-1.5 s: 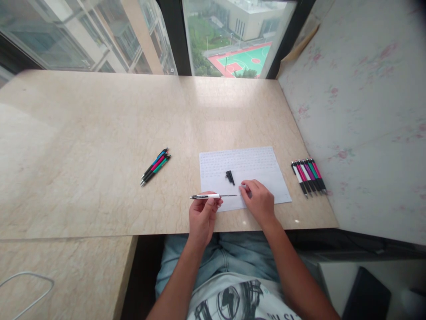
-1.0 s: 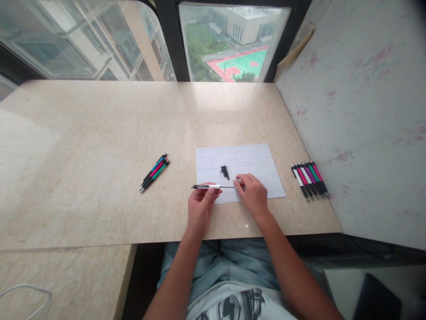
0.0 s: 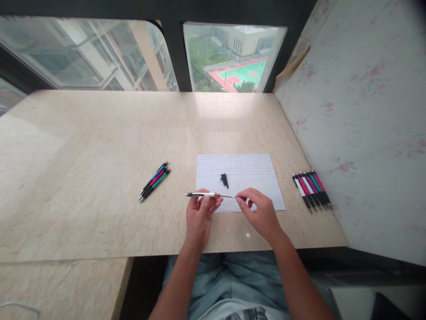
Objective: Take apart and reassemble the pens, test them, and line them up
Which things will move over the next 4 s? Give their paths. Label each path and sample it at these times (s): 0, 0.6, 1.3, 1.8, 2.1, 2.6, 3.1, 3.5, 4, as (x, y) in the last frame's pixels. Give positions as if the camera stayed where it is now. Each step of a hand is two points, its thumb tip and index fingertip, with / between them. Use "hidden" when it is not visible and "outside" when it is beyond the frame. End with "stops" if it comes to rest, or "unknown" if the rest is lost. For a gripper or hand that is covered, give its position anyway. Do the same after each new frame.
white pen barrel with black clip: (202, 195) (202, 194) (201, 193) (202, 193) (202, 193) (203, 193) (209, 196) (213, 197) (213, 198)
thin ink refill: (228, 196) (223, 194) (244, 195) (257, 200) (247, 191) (229, 185) stops
left hand: (210, 195)/(207, 193) (210, 195)/(208, 193) (209, 194)/(208, 192) (210, 195)/(208, 192) (210, 195)/(208, 192) (211, 195)/(211, 193) (217, 199)/(217, 196) (221, 201)/(219, 197) (221, 202)/(219, 198)
right hand: (240, 199)/(237, 202) (238, 182)/(231, 186) (259, 205)/(255, 205) (272, 208)/(267, 208) (259, 200)/(256, 200) (241, 195)/(238, 194) (226, 197)/(222, 196) stops

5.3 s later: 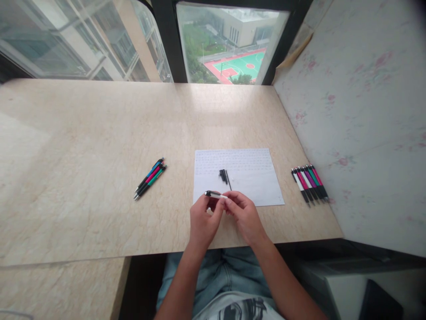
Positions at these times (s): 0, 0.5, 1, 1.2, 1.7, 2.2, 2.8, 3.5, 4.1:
white pen barrel with black clip: (216, 196) (242, 182) (239, 178) (237, 178) (237, 178) (237, 178) (237, 178) (228, 192) (208, 195)
left hand: (223, 200)/(223, 200) (211, 197)/(211, 198) (213, 198)/(214, 199) (213, 198)/(214, 199) (222, 212)/(223, 219) (223, 211)/(222, 219) (224, 214)/(225, 218) (222, 208)/(224, 203) (211, 197)/(213, 197)
right hand: (226, 199)/(223, 196) (251, 190)/(250, 189) (246, 189)/(242, 185) (248, 189)/(244, 188) (246, 202)/(253, 216) (246, 205)/(251, 218) (241, 188)/(244, 180) (240, 198)/(234, 197) (237, 191)/(232, 192)

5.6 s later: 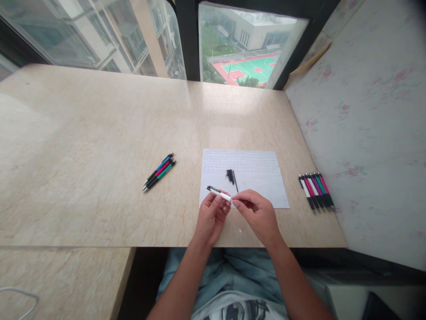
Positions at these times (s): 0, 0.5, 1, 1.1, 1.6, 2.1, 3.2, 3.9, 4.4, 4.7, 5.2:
thin ink refill: (236, 181) (236, 181) (238, 179) (239, 179) (245, 174) (249, 200) (235, 196) (237, 197) stops
small metal spring: (238, 181) (238, 181) (238, 181) (238, 181) (238, 181) (238, 181) (238, 181) (238, 181) (238, 181) (236, 178) (256, 197)
right hand: (234, 201)/(231, 202) (239, 194)/(241, 193) (247, 187)/(246, 190) (246, 186)/(247, 189) (252, 184)/(250, 188) (265, 205)/(263, 207) (240, 202)/(239, 187) (238, 182)/(233, 177) (247, 185)/(244, 184) (240, 178)/(236, 177) (263, 201)/(259, 200)

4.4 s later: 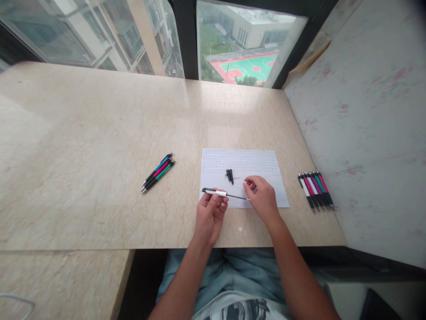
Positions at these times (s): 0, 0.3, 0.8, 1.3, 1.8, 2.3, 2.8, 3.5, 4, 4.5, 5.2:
white pen barrel with black clip: (214, 191) (215, 192) (214, 192) (215, 192) (219, 193) (216, 192) (217, 192) (215, 191) (219, 193) (221, 195) (223, 195)
black plastic pen front tube: (232, 177) (232, 177) (232, 177) (232, 177) (232, 177) (232, 177) (243, 177) (261, 199) (249, 199) (245, 198) (246, 202)
small metal spring: (236, 179) (236, 177) (257, 197) (255, 199) (246, 199) hidden hidden hidden hidden hidden hidden
left hand: (220, 195)/(219, 191) (220, 195)/(219, 192) (220, 194)/(218, 190) (221, 194)/(219, 191) (224, 196)/(223, 193) (222, 194)/(221, 191) (222, 195)/(221, 191) (221, 194)/(219, 191) (224, 195)/(222, 192) (227, 197)/(225, 194) (229, 198)/(226, 195)
right hand: (246, 185)/(243, 183) (240, 178)/(236, 177) (263, 201)/(259, 200) (263, 201)/(258, 201) (252, 202)/(247, 200) (233, 184)/(231, 171) (248, 183)/(243, 179) (271, 202)/(269, 199) (259, 204)/(255, 202) (253, 201)/(251, 200) (254, 199)/(252, 214)

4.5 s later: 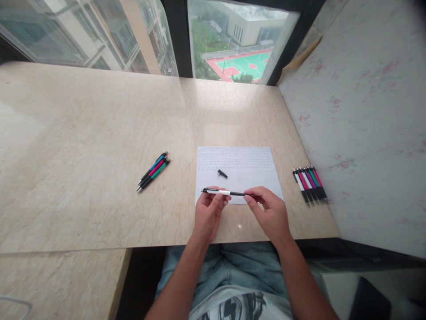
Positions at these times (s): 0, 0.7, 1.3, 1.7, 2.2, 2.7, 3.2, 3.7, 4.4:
black rubber pen grip: (223, 173) (223, 173) (223, 173) (223, 173) (223, 173) (223, 173) (223, 174) (246, 180) (258, 194)
right hand: (247, 197)/(245, 196) (248, 194)/(247, 209) (244, 198)/(242, 199) (243, 198)/(241, 199) (242, 196)/(241, 199) (243, 191)/(247, 215) (227, 179)/(227, 173) (249, 184)/(248, 182) (261, 197)/(259, 195)

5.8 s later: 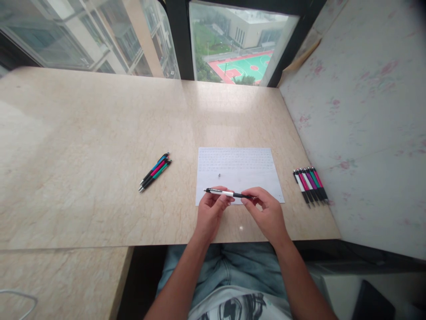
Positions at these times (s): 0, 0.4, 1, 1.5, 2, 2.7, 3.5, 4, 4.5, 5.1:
white pen barrel with black clip: (220, 192) (214, 191) (214, 190) (216, 191) (216, 191) (219, 192) (219, 193) (220, 192) (223, 194) (265, 187)
black rubber pen grip: (242, 196) (235, 194) (234, 193) (237, 194) (238, 193) (240, 195) (241, 195) (242, 196) (239, 206) (252, 206)
small metal pen tip cone: (220, 175) (220, 175) (236, 181) (250, 196) (247, 195) (248, 196) (249, 196) hidden hidden (245, 213)
left hand: (226, 196)/(225, 190) (221, 193)/(219, 190) (220, 192)/(220, 190) (222, 193)/(221, 190) (223, 194)/(222, 190) (227, 195)/(225, 192) (227, 195)/(225, 192) (227, 196)/(226, 192) (233, 199)/(229, 200) (210, 196)/(214, 197)
right hand: (245, 199)/(242, 197) (240, 187)/(236, 181) (237, 183)/(236, 183) (252, 197)/(252, 194) (248, 197)/(247, 195) (250, 193)/(247, 198) (250, 194)/(248, 200) (250, 195)/(249, 207) (236, 207)/(231, 201) (257, 200)/(277, 174)

